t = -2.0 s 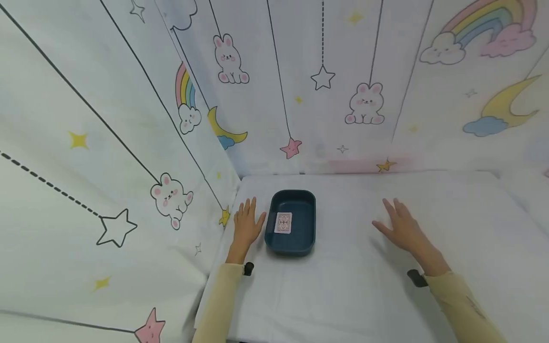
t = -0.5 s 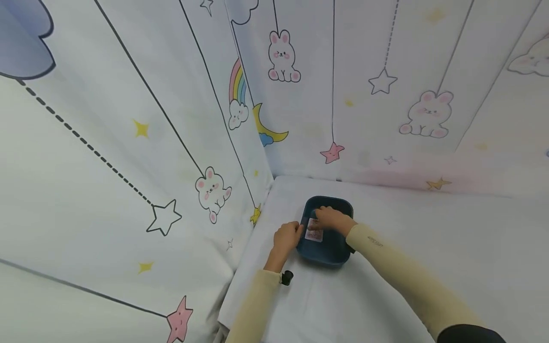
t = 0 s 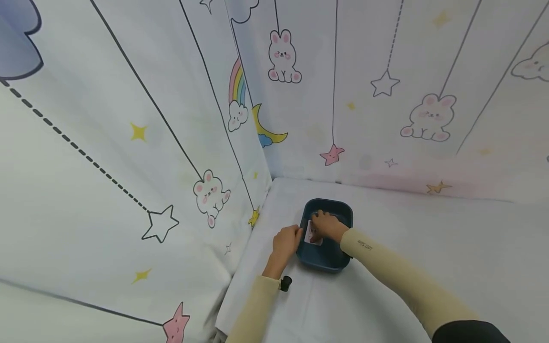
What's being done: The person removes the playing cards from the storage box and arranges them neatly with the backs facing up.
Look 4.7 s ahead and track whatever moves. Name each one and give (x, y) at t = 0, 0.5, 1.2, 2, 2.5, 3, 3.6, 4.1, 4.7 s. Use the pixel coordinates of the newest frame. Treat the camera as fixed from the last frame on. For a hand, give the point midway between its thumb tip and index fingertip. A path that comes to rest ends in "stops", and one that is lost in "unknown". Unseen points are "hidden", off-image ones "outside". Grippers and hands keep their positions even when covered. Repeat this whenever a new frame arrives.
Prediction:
red-backed playing card: (314, 232) (315, 230) (327, 229) (371, 242) (369, 248) stops
right hand: (314, 230) (314, 221) (330, 220) (371, 233) (370, 242) (369, 245) (355, 220) (316, 221) (316, 230)

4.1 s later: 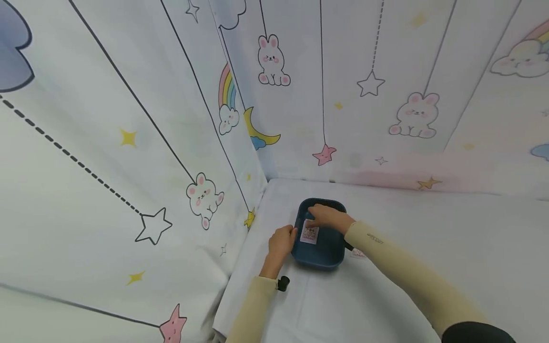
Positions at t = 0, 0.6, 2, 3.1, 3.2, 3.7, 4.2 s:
red-backed playing card: (310, 232) (309, 232) (338, 225) (382, 250) stops
right hand: (310, 220) (310, 229) (338, 220) (380, 245) (380, 245) (381, 245) (376, 233)

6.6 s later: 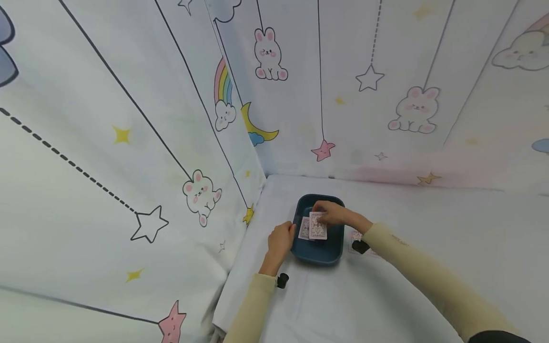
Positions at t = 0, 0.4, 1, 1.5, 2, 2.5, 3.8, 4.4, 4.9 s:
red-backed playing card: (318, 226) (343, 227) (389, 245) (403, 249) stops
right hand: (317, 217) (344, 219) (388, 236) (401, 242) (402, 243) (402, 245) (306, 220) (311, 219) (313, 218)

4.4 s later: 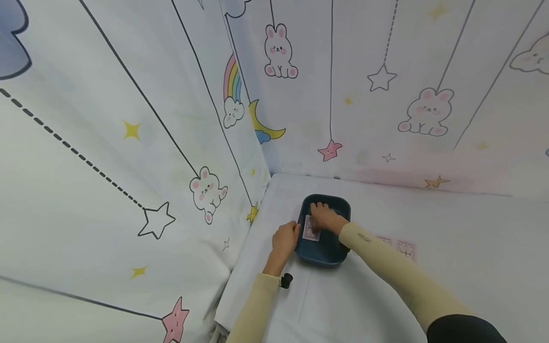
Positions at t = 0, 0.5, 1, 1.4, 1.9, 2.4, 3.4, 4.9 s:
red-backed playing card: (311, 228) (314, 226) (322, 221) (367, 229) (430, 257) stops
right hand: (314, 220) (317, 219) (328, 213) (372, 220) (431, 247) (433, 252) (432, 254) (317, 218)

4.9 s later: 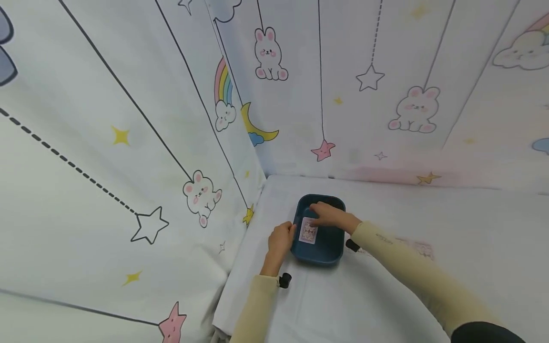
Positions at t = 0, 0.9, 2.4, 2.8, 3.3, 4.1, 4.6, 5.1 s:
red-backed playing card: (309, 231) (308, 229) (347, 225) (399, 242) (456, 261) (451, 260) stops
right hand: (311, 218) (308, 225) (349, 217) (401, 232) (453, 253) (453, 253) (448, 249) (373, 214)

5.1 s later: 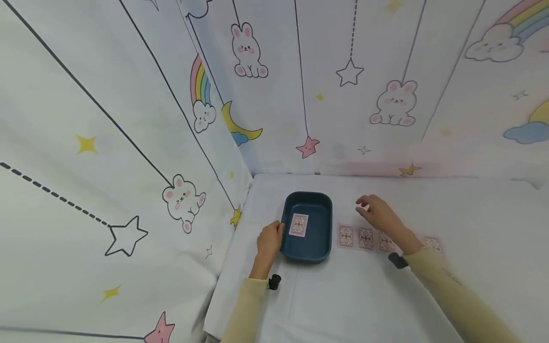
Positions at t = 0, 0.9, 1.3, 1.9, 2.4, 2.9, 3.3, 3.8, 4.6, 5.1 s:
red-backed playing card: (298, 225) (298, 225) (297, 225) (298, 224) (302, 219) (338, 218) (384, 227) (433, 241) (466, 253) (459, 254)
right hand: (360, 208) (299, 217) (300, 221) (298, 210) (303, 211) (340, 211) (383, 220) (432, 232) (468, 243) (464, 245)

